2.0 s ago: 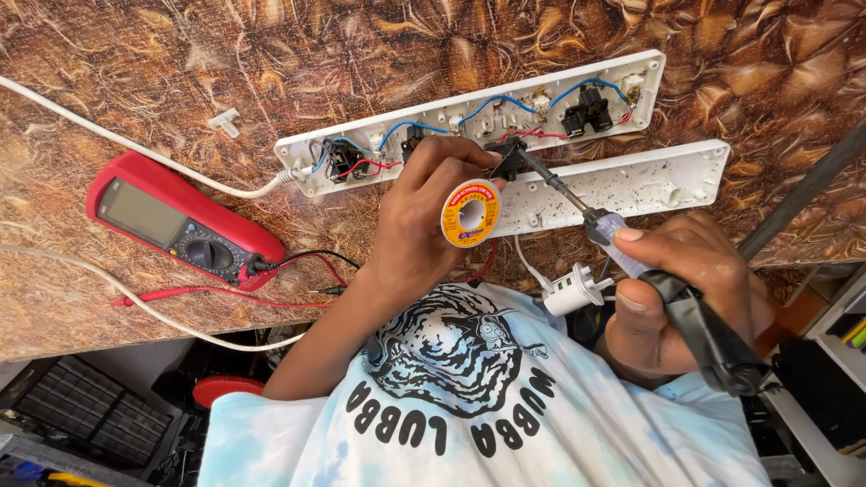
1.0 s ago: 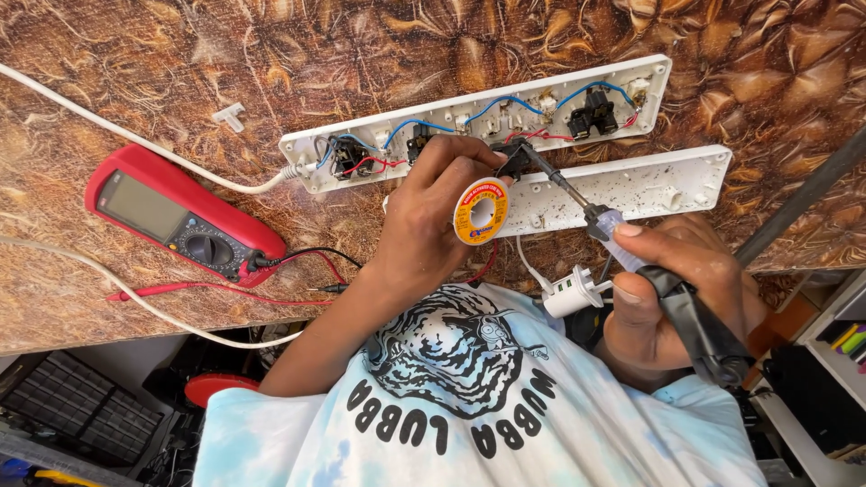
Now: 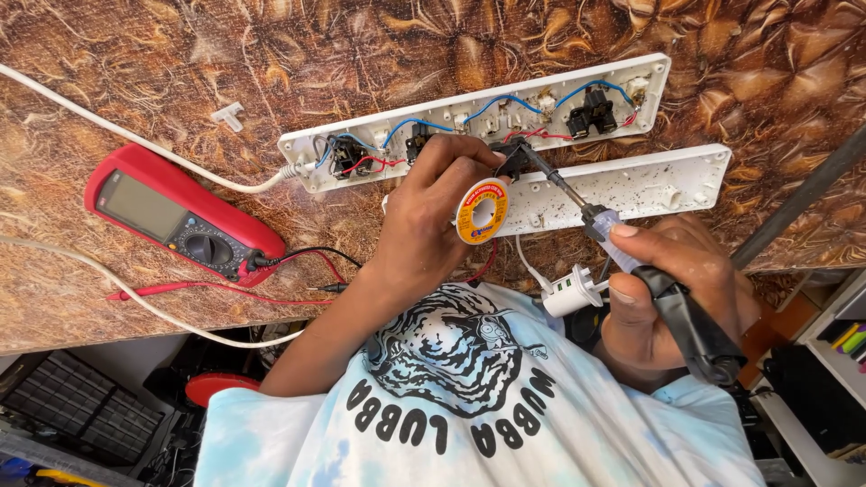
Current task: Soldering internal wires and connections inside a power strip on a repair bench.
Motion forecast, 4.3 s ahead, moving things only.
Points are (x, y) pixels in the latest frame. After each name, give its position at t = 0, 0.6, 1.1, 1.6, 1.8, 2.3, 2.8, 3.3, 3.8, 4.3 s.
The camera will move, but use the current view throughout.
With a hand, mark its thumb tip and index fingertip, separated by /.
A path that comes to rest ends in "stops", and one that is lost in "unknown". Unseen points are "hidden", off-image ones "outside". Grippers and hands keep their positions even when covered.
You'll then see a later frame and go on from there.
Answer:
soldering iron with taped black handle: (622, 243) (597, 256) (596, 256) (594, 256) (595, 256) (600, 257) (608, 257) (610, 261) stops
left hand: (497, 187)/(498, 179) (496, 187)/(499, 178) (496, 187)/(498, 177) (497, 187)/(496, 178) (495, 188)/(498, 177) (505, 177)/(503, 172) (516, 172)/(501, 177) (512, 176)/(498, 180) stops
right hand: (624, 281)/(633, 231) (587, 313)/(598, 261) (582, 312)/(595, 261) (579, 310)/(591, 260) (580, 311)/(593, 262) (575, 305)/(589, 259) (573, 309)/(589, 252) (588, 311)/(602, 260) (588, 314)/(605, 261) (597, 315)/(612, 264)

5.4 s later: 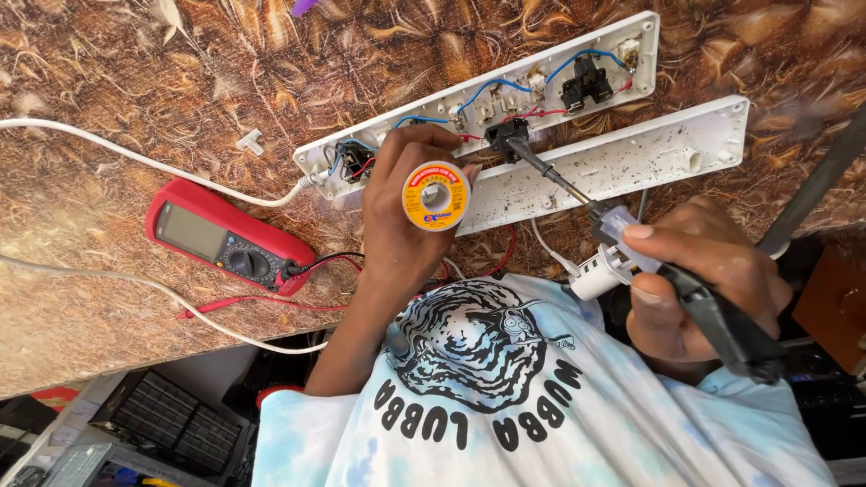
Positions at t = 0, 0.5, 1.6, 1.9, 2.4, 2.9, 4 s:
soldering iron with taped black handle: (633, 238) (599, 227) (577, 211) (578, 211) (577, 210) (580, 212) (662, 212)
solder spool with yellow label: (436, 196) (449, 188) (462, 178) stops
left hand: (473, 168)/(456, 170) (452, 175)/(458, 161) (456, 185)/(457, 152) (456, 187)/(458, 152) (455, 186)/(459, 148) (456, 182)/(456, 151) (465, 174)/(471, 153)
right hand: (644, 282)/(649, 230) (604, 267)/(609, 216) (577, 238)/(586, 197) (580, 237)/(588, 198) (577, 234)/(586, 196) (583, 239)/(591, 199) (693, 245)/(692, 202)

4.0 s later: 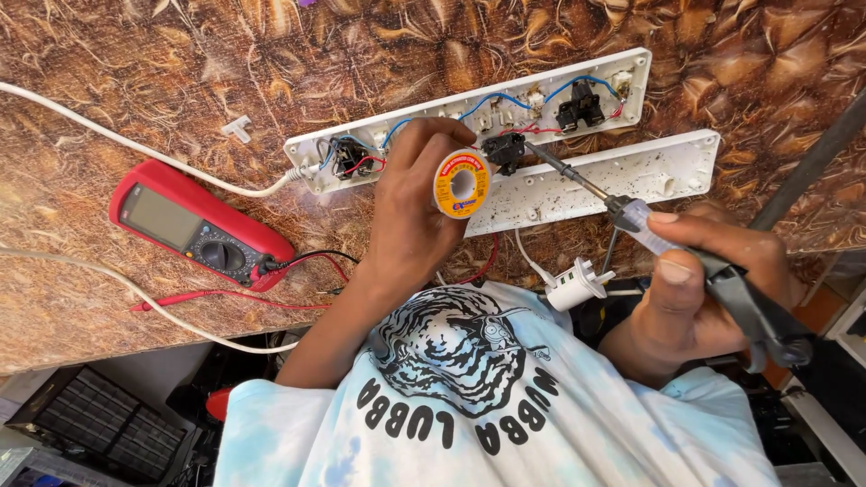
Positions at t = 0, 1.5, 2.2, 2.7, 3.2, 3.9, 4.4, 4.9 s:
soldering iron with taped black handle: (652, 230) (618, 225) (618, 221) (628, 215) (657, 226) (763, 225) (780, 254) (779, 297)
solder spool with yellow label: (461, 184) (484, 177) (486, 177) (482, 175) (473, 167) (388, 158) (401, 73) (401, 73)
left hand: (462, 179)/(471, 159) (460, 194)/(480, 152) (463, 188)/(483, 150) (464, 185)/(484, 146) (472, 179)/(483, 154) (437, 125)/(405, 115) (522, 194)/(491, 146) (524, 185)/(490, 135)
right hand: (683, 262)/(677, 222) (629, 252)/(632, 219) (633, 245)/(635, 216) (644, 236)/(652, 212) (687, 247)/(681, 217) (806, 275)/(800, 242) (802, 303)/(803, 271) (800, 352)/(790, 314)

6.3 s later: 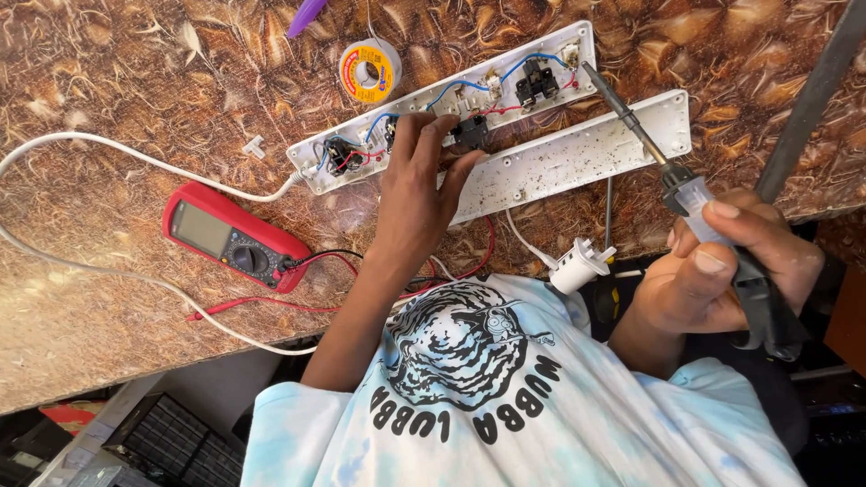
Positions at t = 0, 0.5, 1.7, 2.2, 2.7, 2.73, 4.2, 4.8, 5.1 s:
soldering iron with taped black handle: (700, 207) (768, 169) (204, 360) (206, 391) (237, 349) (244, 334) (446, 77) (440, 81) (437, 86)
black rocker switch: (470, 131) (461, 137) (461, 137) (461, 137) (461, 137) (461, 137) (459, 106) (454, 106) (450, 108)
small metal contact strip: hidden hidden hidden hidden (624, 149) (625, 147) (490, 100) hidden hidden
left hand: (480, 156)/(456, 124) (497, 206)/(476, 186) (243, 398)/(275, 381) (265, 406)/(289, 408) (303, 350)/(316, 375) (313, 333)/(317, 360) (469, 119)/(442, 94) (459, 114)/(446, 103) (455, 116)/(444, 107)
right hand: (715, 251)/(723, 222) (725, 241)/(748, 212) (557, 271)/(555, 280) (554, 182)/(551, 145) (631, 173)/(633, 165) (640, 164)/(646, 161) (495, 91)/(496, 94) (483, 85)/(481, 95) (474, 90)/(471, 97)

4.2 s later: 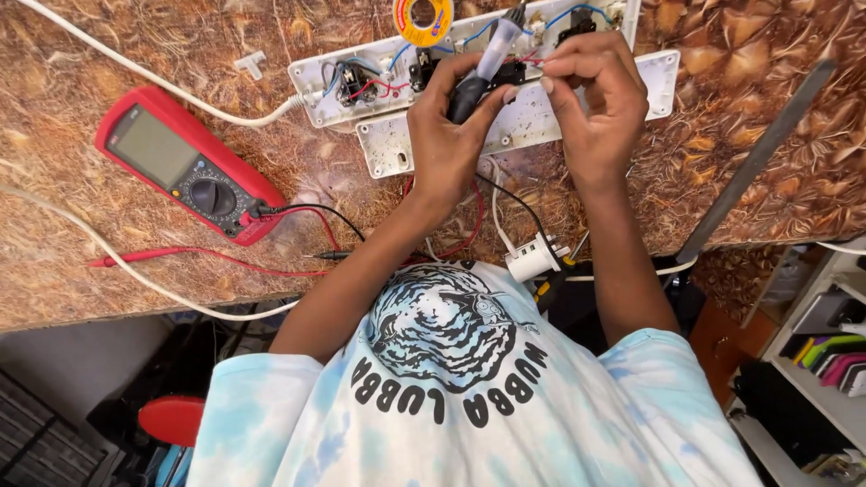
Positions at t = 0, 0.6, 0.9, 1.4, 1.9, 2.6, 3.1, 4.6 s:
soldering iron with taped black handle: (502, 41) (497, 43) (495, 47) (491, 55) (487, 58) (485, 67) stops
left hand: (515, 90)/(490, 58) (509, 81)/(493, 68) (508, 81)/(492, 72) (509, 81)/(494, 72) (509, 79)/(493, 72) (510, 78)/(489, 77) stops
right hand: (544, 69)/(548, 71) (532, 60)/(532, 69) (526, 62)/(525, 67) (530, 60)/(528, 68) stops

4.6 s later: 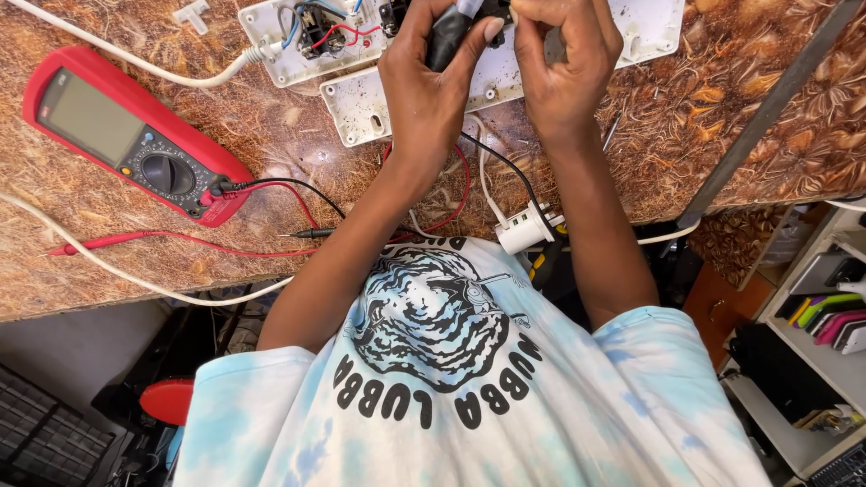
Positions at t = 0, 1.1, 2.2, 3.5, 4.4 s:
soldering iron with taped black handle: (467, 8) (454, 18) (451, 22) stops
left hand: (497, 20)/(474, 20) (494, 17)/(466, 20) (491, 21)/(464, 29) (495, 16)/(466, 31) (495, 19)/(468, 40)
right hand: outside/(520, 2) outside outside/(517, 1) outside/(532, 16) outside/(532, 26)

